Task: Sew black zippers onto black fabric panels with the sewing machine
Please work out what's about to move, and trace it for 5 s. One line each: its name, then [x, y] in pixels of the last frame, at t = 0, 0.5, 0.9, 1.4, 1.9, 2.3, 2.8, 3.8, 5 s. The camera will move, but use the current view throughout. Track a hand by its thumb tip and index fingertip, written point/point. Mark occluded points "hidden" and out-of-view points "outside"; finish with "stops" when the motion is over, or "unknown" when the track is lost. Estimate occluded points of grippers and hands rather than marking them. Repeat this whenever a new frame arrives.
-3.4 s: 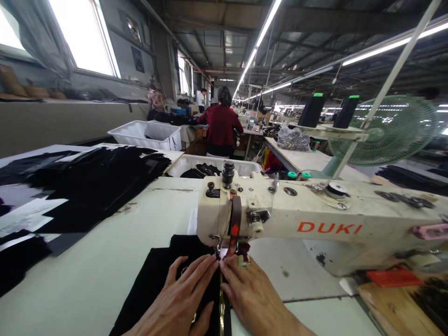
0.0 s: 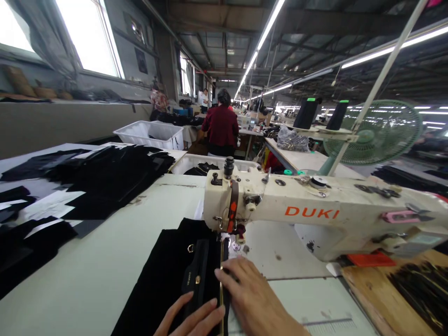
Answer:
black fabric panel with leather tab and gold ring: hidden hidden [183, 255] [179, 258] [178, 256] [183, 245] [183, 231] [186, 220] [263, 263]
black zipper with gold teeth: [223, 285] [222, 270] [223, 266] [222, 281] [222, 279] [222, 266] [222, 253] [222, 244] [225, 265]
right hand: [232, 284]/[216, 269] [224, 267]/[214, 256] [233, 253]/[229, 246] [232, 240]/[229, 241] [234, 240]/[228, 233] [234, 257]/[221, 244] [238, 259]/[221, 254] [235, 261]/[218, 245] [251, 265]/[245, 249]

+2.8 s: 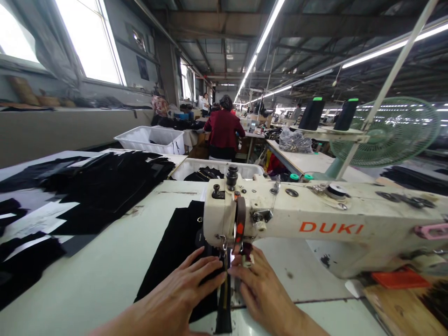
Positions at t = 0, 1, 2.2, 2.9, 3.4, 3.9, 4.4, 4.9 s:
black fabric panel with leather tab and gold ring: [182, 250] [185, 235] [274, 287] [275, 295] [280, 313] [276, 297] [275, 289] [274, 287]
black zipper with gold teeth: [226, 275] [226, 262] [230, 289] [224, 301] [227, 315] [226, 307] [227, 303] [226, 298]
plain black fabric panel: hidden hidden [124, 186] [116, 233] [142, 263] [173, 300] [174, 296] [176, 288]
left hand: outside/[232, 276] [214, 331]/[224, 263] [128, 203]/[124, 200] [116, 251]/[117, 253] unknown
right hand: [244, 281]/[225, 276] [242, 283]/[222, 264] [260, 290]/[252, 269] [233, 321]/[220, 287] outside/[219, 300] [231, 312]/[220, 285] [238, 307]/[222, 279] [233, 313]/[224, 285]

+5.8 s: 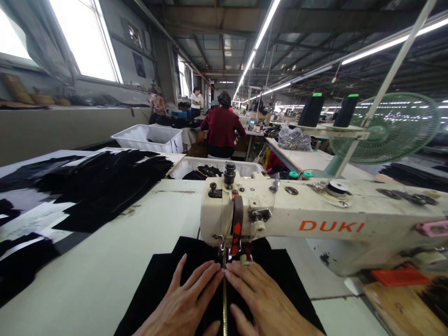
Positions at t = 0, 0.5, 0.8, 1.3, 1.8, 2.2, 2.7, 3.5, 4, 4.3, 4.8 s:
black fabric panel with leather tab and gold ring: [273, 285] [272, 279] [272, 276] [273, 281] outside outside [287, 335] outside outside stops
black zipper with gold teeth: [225, 297] [224, 295] [224, 293] [224, 299] [229, 328] [229, 324] [231, 324] [231, 335] [228, 332] [228, 330] [228, 335]
plain black fabric panel: [175, 285] [171, 283] [173, 280] [173, 287] outside [158, 333] outside outside outside outside outside
left hand: [211, 314]/[229, 275] [211, 308]/[226, 269] [213, 303]/[226, 263] [213, 298]/[227, 259] outside outside outside outside outside outside outside
right hand: [231, 306]/[225, 273] [231, 292]/[223, 269] [231, 288]/[222, 265] [232, 284]/[222, 262] outside outside outside outside outside outside outside

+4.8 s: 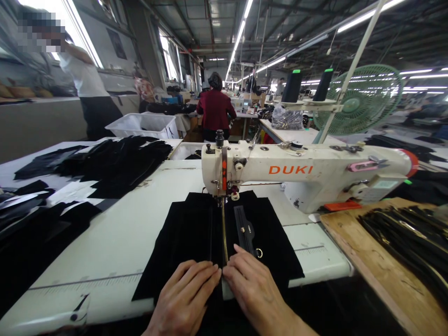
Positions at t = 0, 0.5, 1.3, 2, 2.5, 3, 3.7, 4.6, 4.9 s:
black fabric panel with leather tab and gold ring: [260, 238] [261, 237] [260, 235] [256, 219] [254, 210] [255, 204] [256, 204] [255, 201] [255, 200]
black zipper with gold teeth: [225, 237] [225, 236] [223, 234] [222, 218] [221, 209] [221, 203] stops
plain black fabric panel: [182, 243] [184, 241] [185, 243] [186, 221] [187, 208] [189, 197] stops
left hand: [202, 287]/[224, 276] [201, 286]/[224, 275] [206, 270]/[226, 270] unknown
right hand: [230, 273]/[222, 278] [228, 273]/[224, 276] [229, 268]/[223, 266] unknown

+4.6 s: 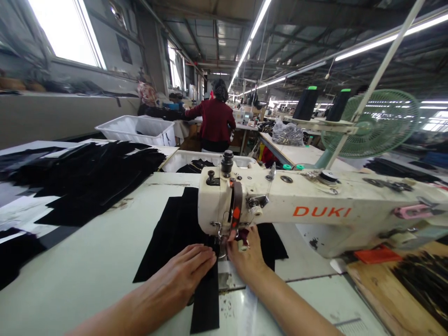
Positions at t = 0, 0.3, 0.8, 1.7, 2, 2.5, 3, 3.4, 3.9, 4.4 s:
black fabric panel with leather tab and gold ring: [266, 243] [265, 242] [267, 244] [267, 242] [265, 242] [266, 242] [265, 242] [264, 240] [264, 237] [262, 235]
plain black fabric panel: [176, 235] [176, 235] [176, 233] [174, 232] [173, 233] [173, 233] [174, 234] [176, 228] [177, 226] [176, 222]
left hand: [196, 274]/[223, 260] [195, 273]/[222, 261] [201, 258]/[211, 266] [194, 273]/[219, 261] [203, 262]/[218, 256] [205, 267]/[221, 262] [199, 272]/[221, 264] [211, 267]/[220, 255] [199, 264]/[222, 250] [204, 269]/[218, 252]

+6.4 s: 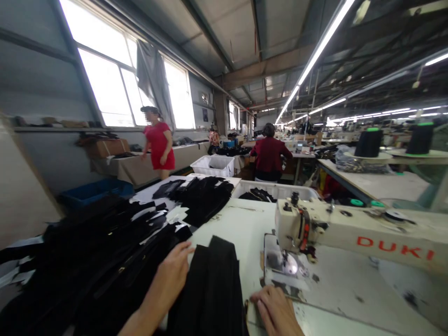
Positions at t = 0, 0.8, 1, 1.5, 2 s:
black zipper with gold teeth: hidden [263, 321] outside outside outside
plain black fabric panel: [208, 291] [220, 326] [224, 334] outside outside
left hand: [199, 257]/[201, 242] [238, 281]/[248, 286] [254, 308]/[253, 322] [243, 318]/[238, 326] [249, 308]/[255, 325]
right hand: [262, 302]/[252, 302] [258, 302]/[258, 309] [258, 311]/[260, 316] outside outside

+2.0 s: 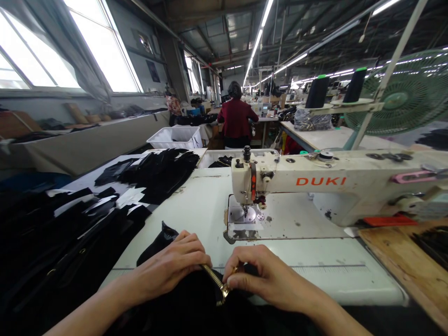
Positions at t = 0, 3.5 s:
right hand: [224, 282]/[224, 286] [278, 254]/[285, 273]

